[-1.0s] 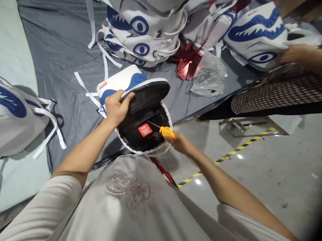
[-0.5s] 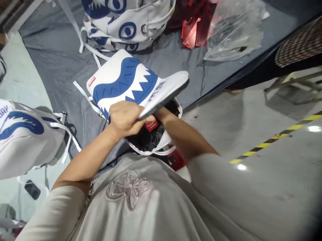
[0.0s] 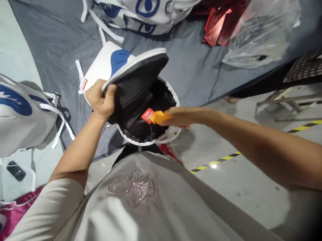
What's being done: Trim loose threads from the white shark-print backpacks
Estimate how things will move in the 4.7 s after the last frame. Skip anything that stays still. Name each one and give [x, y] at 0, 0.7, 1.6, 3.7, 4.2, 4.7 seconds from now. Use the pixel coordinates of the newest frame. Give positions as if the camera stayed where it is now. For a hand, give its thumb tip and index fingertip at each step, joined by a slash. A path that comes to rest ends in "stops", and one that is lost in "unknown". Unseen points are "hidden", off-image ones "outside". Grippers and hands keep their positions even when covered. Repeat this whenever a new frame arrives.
orange-handled thread trimming tool: hidden [146, 102] [146, 97] hidden [158, 135] [156, 145]
white shark-print backpack: [128, 94] [129, 91] [122, 97] [133, 63] stops
white shark-print backpack: hidden hidden hidden outside [99, 149] [108, 134]
left hand: [112, 87]/[109, 93] [112, 84]/[110, 93] [163, 136]/[160, 134] outside outside [97, 144]/[82, 147]

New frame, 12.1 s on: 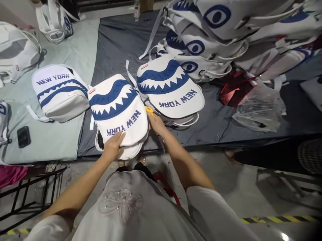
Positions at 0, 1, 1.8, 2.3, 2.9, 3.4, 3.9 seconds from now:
orange-handled thread trimming tool: [149, 110] [136, 149] [133, 139] [143, 131] [142, 117] [141, 116] [153, 125]
white shark-print backpack: [118, 115] [117, 112] [116, 106] [124, 105] [126, 111] [126, 113] [123, 117]
left hand: [119, 142]/[121, 133] [115, 99]/[118, 103] [125, 100]/[124, 106] [122, 96]/[122, 99] [133, 145]/[133, 143] [134, 160]/[134, 156] [115, 147]/[115, 145]
right hand: [150, 117]/[147, 122] [142, 136]/[145, 134] [134, 143]/[137, 139] [140, 131]/[144, 132] [144, 105]/[148, 114] [141, 118]/[150, 118] [154, 131]/[160, 125]

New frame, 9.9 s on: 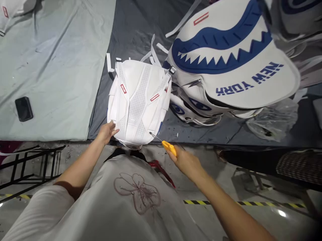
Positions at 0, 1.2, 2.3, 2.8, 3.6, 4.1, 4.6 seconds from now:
orange-handled thread trimming tool: [169, 148] [159, 146] [143, 160] [166, 158] [157, 151] [156, 144] [155, 141]
white shark-print backpack: [138, 102] [140, 100] [137, 105] [136, 110] [133, 117] [142, 120] [144, 113]
left hand: [114, 118]/[116, 119] [117, 111]/[124, 115] [133, 137]/[143, 127] unknown
right hand: [170, 150]/[173, 150] [156, 153]/[160, 153] [144, 166]/[145, 165] [163, 161]/[162, 152] [156, 154]/[151, 152] [158, 143]/[154, 144] [135, 116]/[136, 119]

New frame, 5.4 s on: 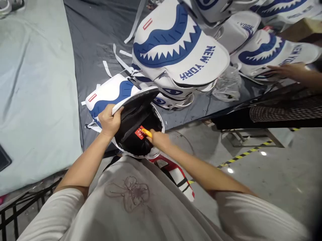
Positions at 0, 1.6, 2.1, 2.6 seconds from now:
orange-handled thread trimming tool: [147, 133] hidden [159, 116] [139, 125]
white shark-print backpack: [126, 117] [125, 106] [135, 109] [144, 105]
left hand: [120, 105]/[118, 110] [149, 135]/[145, 139] [136, 115]/[126, 106] [142, 95]/[132, 99]

